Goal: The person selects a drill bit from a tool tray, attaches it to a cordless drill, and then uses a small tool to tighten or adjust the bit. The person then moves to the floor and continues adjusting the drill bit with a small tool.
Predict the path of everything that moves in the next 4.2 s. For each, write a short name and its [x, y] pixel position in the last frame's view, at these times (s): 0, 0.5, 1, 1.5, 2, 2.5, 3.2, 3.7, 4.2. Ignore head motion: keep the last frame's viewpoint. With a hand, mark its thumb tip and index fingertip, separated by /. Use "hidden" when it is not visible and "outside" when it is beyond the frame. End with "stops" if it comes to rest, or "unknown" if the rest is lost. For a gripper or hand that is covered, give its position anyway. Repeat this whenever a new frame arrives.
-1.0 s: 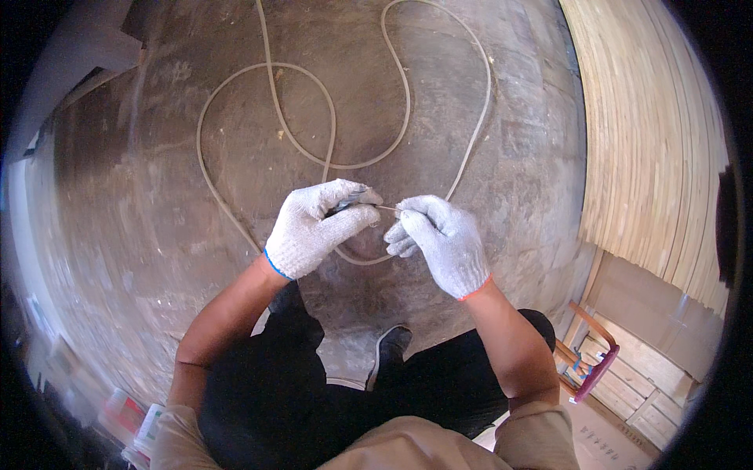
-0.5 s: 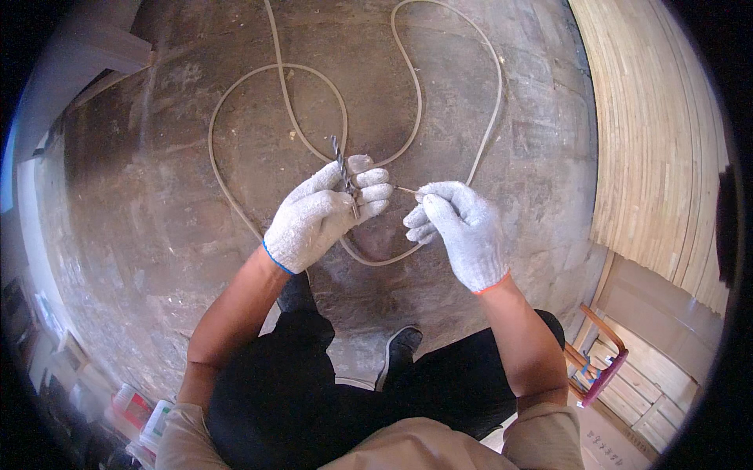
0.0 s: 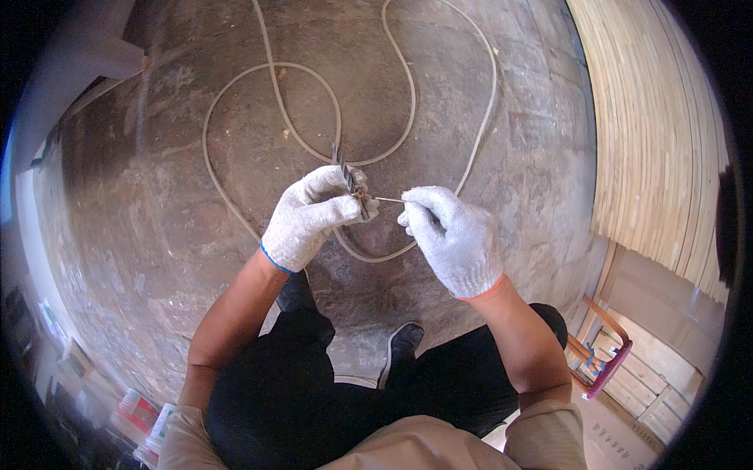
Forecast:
metal twist drill bit with collar: [352, 186] [360, 186] [366, 190] [375, 190] [354, 172] [352, 169] [347, 168] [364, 168] [364, 168]
small metal hex key: [392, 200] [389, 202] [389, 204] [384, 209] [378, 205] [375, 200] [374, 201] [380, 198] [378, 191]
left hand: [352, 205]/[357, 179] [364, 212]/[365, 192] [364, 214]/[365, 191] [369, 212]/[372, 188] [354, 191]/[360, 176] [348, 187]/[357, 172] [348, 186]/[354, 170] [362, 188]/[367, 174] [364, 187]/[367, 171]
right hand: [410, 210]/[410, 197] [406, 214]/[410, 200] [402, 216]/[404, 206] [400, 212]/[390, 225] [386, 214]/[388, 211] [377, 220]/[393, 203] [378, 209]/[388, 198] [380, 222]/[397, 205] [384, 202]/[382, 211]

